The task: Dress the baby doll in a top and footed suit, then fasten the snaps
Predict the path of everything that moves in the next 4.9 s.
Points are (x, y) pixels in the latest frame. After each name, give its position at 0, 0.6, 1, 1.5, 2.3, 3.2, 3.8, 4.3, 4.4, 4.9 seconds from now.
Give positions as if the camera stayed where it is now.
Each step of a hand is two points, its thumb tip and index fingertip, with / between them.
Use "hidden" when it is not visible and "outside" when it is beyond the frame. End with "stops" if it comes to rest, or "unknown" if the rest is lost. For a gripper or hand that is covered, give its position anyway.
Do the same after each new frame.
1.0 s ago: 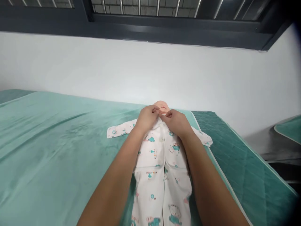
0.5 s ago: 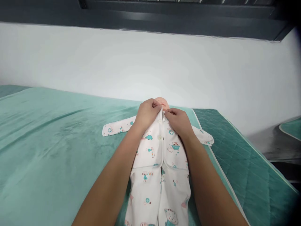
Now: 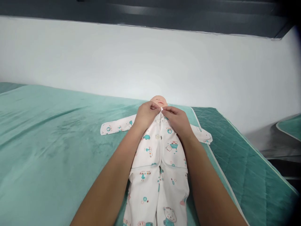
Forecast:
left hand: (160, 109)/(159, 110) (162, 111)/(159, 108) (160, 112)/(158, 108) (155, 112)/(160, 110) (158, 122)/(160, 124) (165, 122)/(163, 119) (163, 126)/(162, 121) (159, 123)/(160, 121) (158, 120)/(158, 120) (160, 142)/(160, 144)
right hand: (163, 111)/(161, 110) (159, 117)/(160, 112) (159, 116)/(160, 110) (166, 113)/(162, 112) (161, 129)/(165, 127) (168, 128)/(165, 122) (163, 134)/(161, 119) (172, 126)/(169, 126) (173, 128)/(173, 134) (168, 148)/(169, 152)

